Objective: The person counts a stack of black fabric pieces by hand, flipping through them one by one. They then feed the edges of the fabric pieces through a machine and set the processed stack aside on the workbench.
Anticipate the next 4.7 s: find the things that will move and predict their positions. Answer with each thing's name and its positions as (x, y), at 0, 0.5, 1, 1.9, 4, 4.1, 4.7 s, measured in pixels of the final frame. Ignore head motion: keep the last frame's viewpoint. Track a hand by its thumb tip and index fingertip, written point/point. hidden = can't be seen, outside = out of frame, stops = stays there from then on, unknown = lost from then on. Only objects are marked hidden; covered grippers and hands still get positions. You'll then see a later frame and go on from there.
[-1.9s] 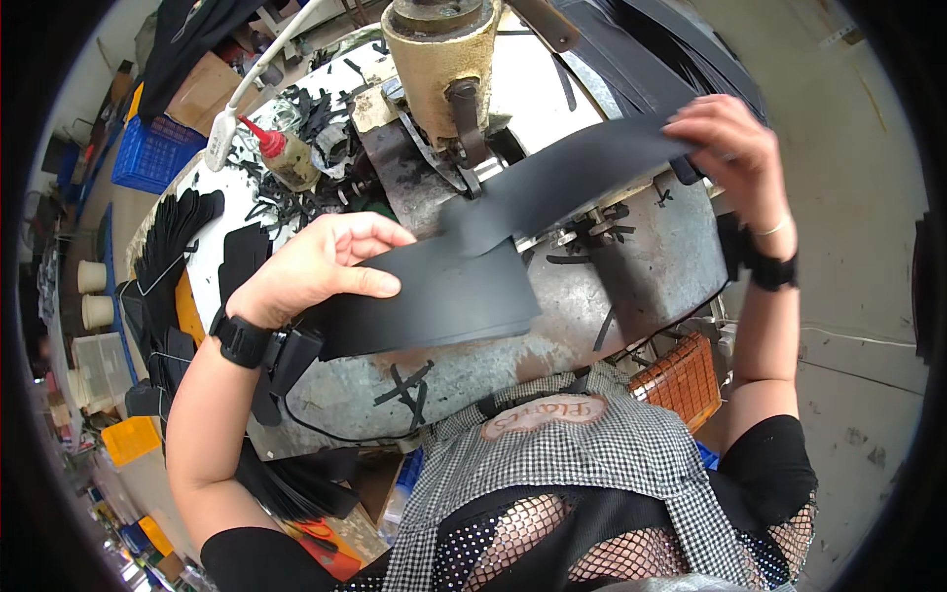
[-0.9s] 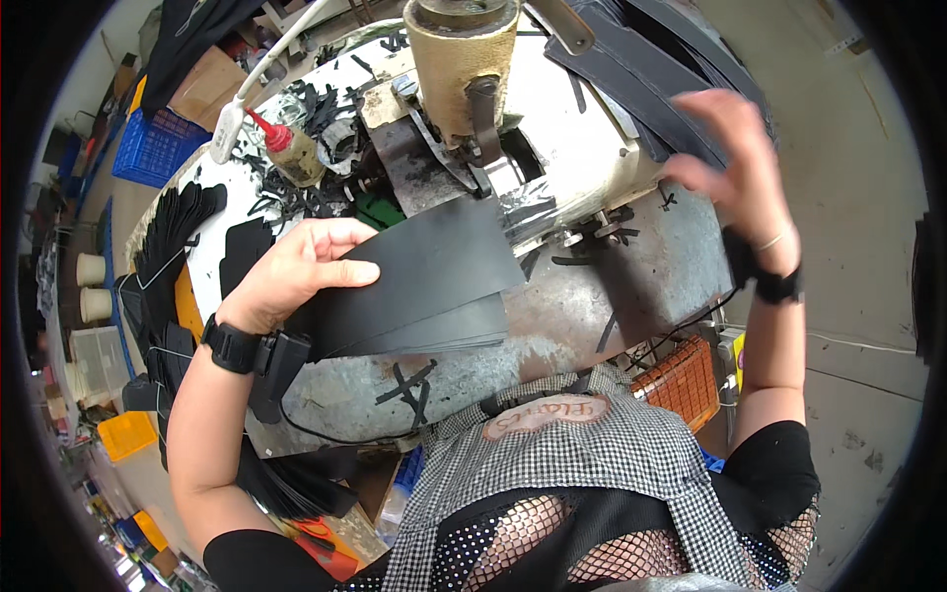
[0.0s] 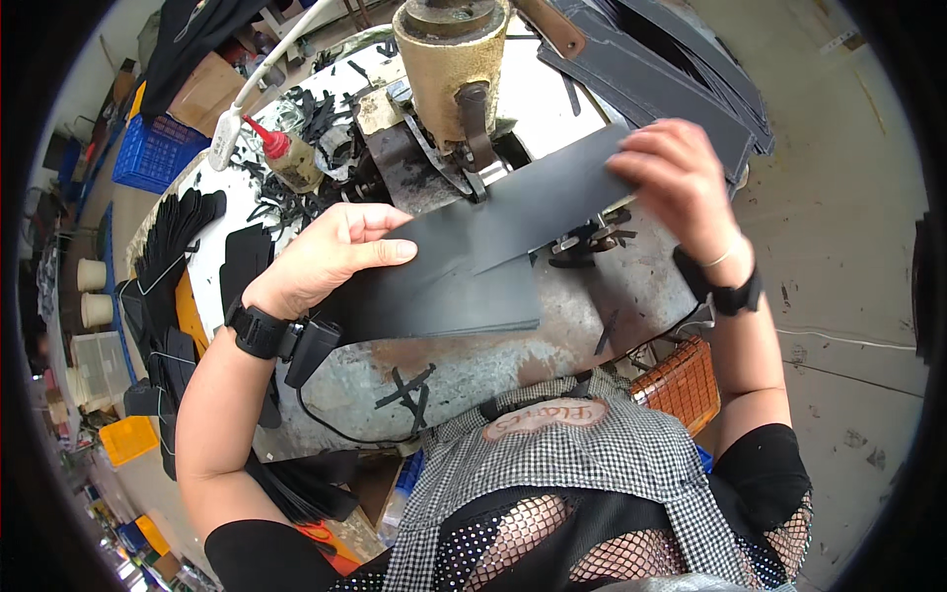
stack of smooth black fabric pieces: (429, 303) (405, 293) (410, 296) (407, 288) (253, 317) stops
stack of stitched dark grey fabric pieces: (651, 89) (651, 89) (651, 89) (651, 89) (661, 101) (661, 104) (633, 94)
single black fabric piece: (511, 218) (401, 277) (408, 289) hidden hidden hidden hidden
single black fabric piece: hidden hidden (654, 110) (407, 273) hidden hidden hidden
left hand: (412, 255)/(425, 239) (377, 272)/(390, 255) (377, 283)/(393, 259) (374, 267)/(385, 261) (489, 278)/(485, 266) (562, 276)/(560, 264) (664, 143)/(666, 144)
right hand: (647, 186)/(625, 157) (646, 201)/(641, 126) (735, 122)/(734, 106) (720, 119)/(732, 78) (738, 128)/(740, 114) (729, 133)/(731, 115) (613, 96)/(637, 66)

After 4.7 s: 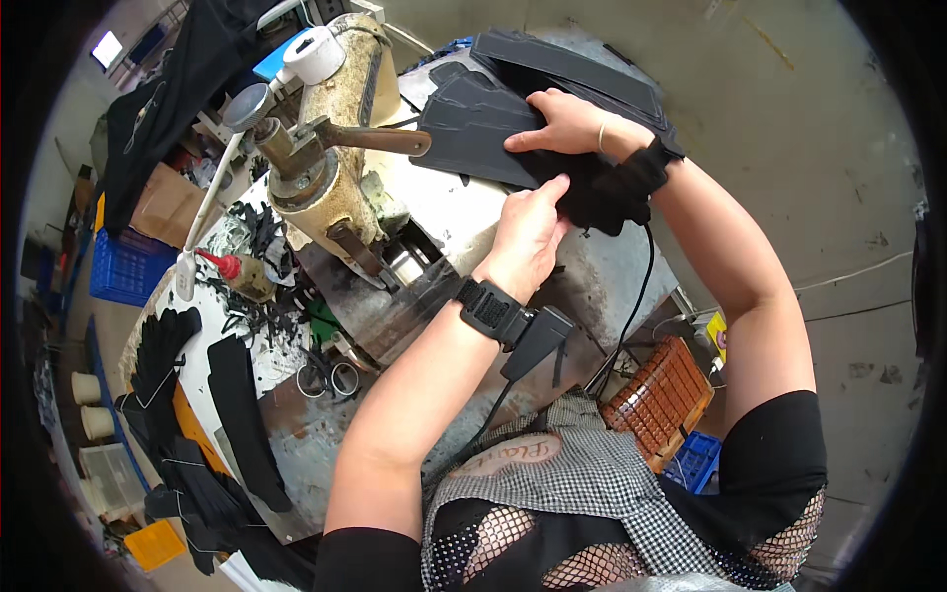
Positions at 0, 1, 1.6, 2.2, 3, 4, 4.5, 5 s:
stack of stitched dark grey fabric pieces: (521, 144) (541, 283) (527, 315) (535, 324) (574, 71) (572, 80) stops
left hand: (561, 179)/(568, 178) (561, 350)/(557, 307) (549, 348)/(544, 318) (546, 342)/(543, 318) (591, 101)/(536, 102) (421, 377)/(427, 375) (353, 318)/(359, 304) unknown
right hand: (507, 149)/(529, 108) (544, 333)/(560, 277) (545, 319)/(521, 308) (555, 366)/(544, 319) (602, 73)/(599, 63) (656, 161)/(649, 168) (620, 150)/(610, 139) (584, 168)/(584, 143)

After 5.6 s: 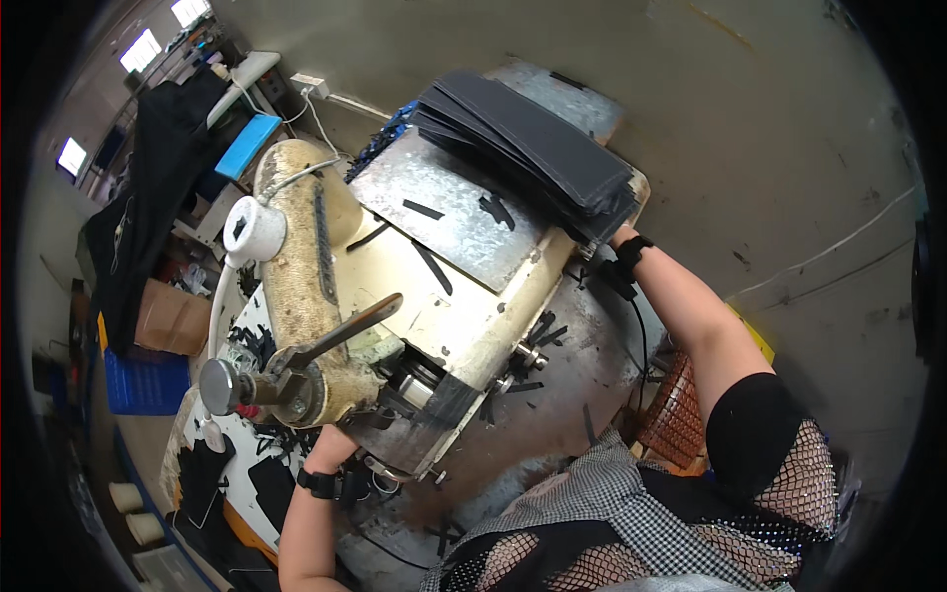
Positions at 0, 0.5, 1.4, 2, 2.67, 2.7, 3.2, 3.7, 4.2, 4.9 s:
stack of smooth black fabric pieces: (274, 488) (274, 488) (274, 488) (274, 488) (274, 488) (274, 488) (274, 488) (296, 504) (299, 504) (321, 525)

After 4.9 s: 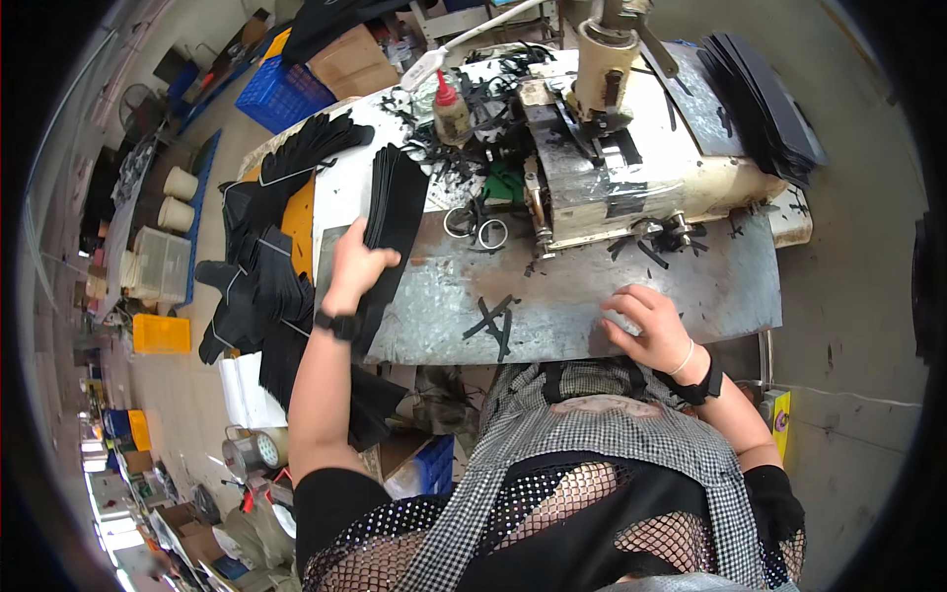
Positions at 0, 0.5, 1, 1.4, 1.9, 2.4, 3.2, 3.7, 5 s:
stack of smooth black fabric pieces: (389, 237) (603, 301) (581, 318) (584, 314) (598, 303) (620, 256) (636, 361) (628, 355) (613, 328)
left hand: (392, 259)/(379, 237) (557, 323)/(566, 294) (521, 335)/(506, 270) (525, 325)/(511, 267) (563, 330)/(574, 279) (637, 234)/(626, 196) (595, 343)/(659, 347) (617, 346)/(659, 272) (545, 232)/(566, 246)
right hand: (611, 327)/(610, 308) (659, 315)/(671, 256) (648, 342)/(666, 267) (653, 329)/(659, 271) (656, 306)/(655, 275) (639, 350)/(624, 315) (650, 311)/(619, 329) (651, 326)/(621, 315) (667, 344)/(621, 310)

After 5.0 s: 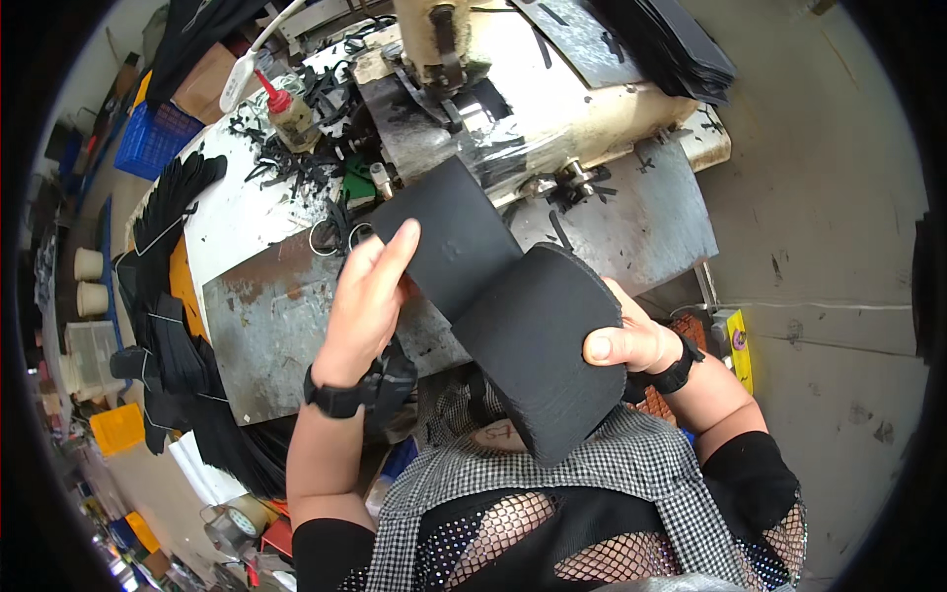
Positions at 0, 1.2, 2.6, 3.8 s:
stack of smooth black fabric pieces: (521, 323) (566, 257) (555, 283) (505, 290)
left hand: (407, 235)/(440, 242) (462, 195)/(457, 193) (463, 222)/(491, 252) (395, 224)/(418, 234)
right hand: (588, 347)/(522, 309) (638, 309)/(573, 262) (624, 252)/(566, 241) (540, 242)/(500, 259)

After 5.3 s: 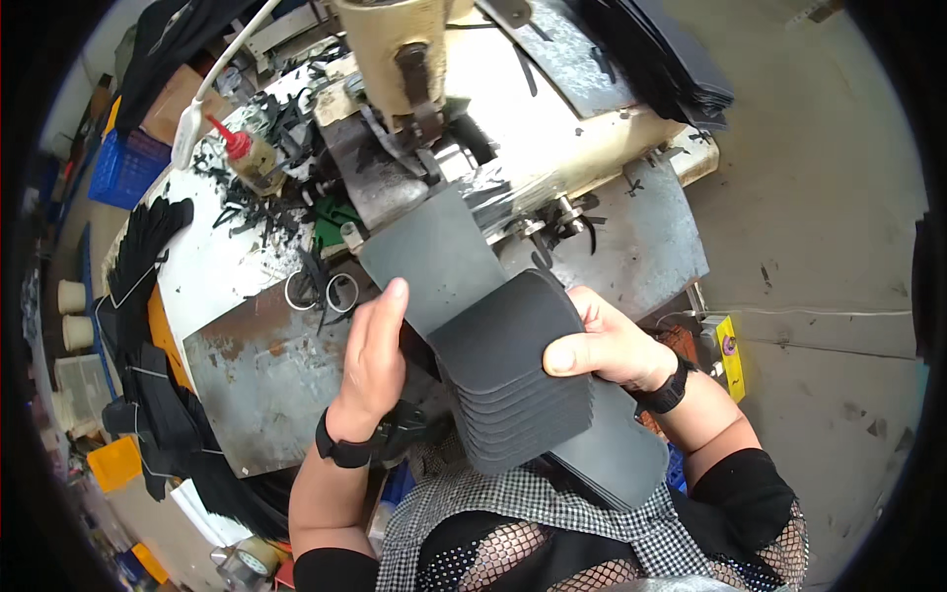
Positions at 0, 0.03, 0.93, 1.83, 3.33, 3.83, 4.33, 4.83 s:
stack of smooth black fabric pieces: (511, 358) (506, 358) (550, 338) (525, 342) (583, 273) (499, 340) (559, 323) (511, 313)
left hand: (401, 313)/(402, 282) (399, 310)/(398, 282) (519, 323)/(533, 253) (405, 276)/(458, 283) (448, 251)/(468, 258) (386, 285)/(404, 275) (495, 385)/(499, 266) (385, 248)/(414, 255)
right hand: (541, 359)/(506, 348) (535, 355)/(499, 347) (645, 344)/(541, 323) (556, 339)/(513, 308) (605, 245)/(572, 220) (506, 333)/(478, 296) (594, 376)/(561, 273) (526, 290)/(504, 266)

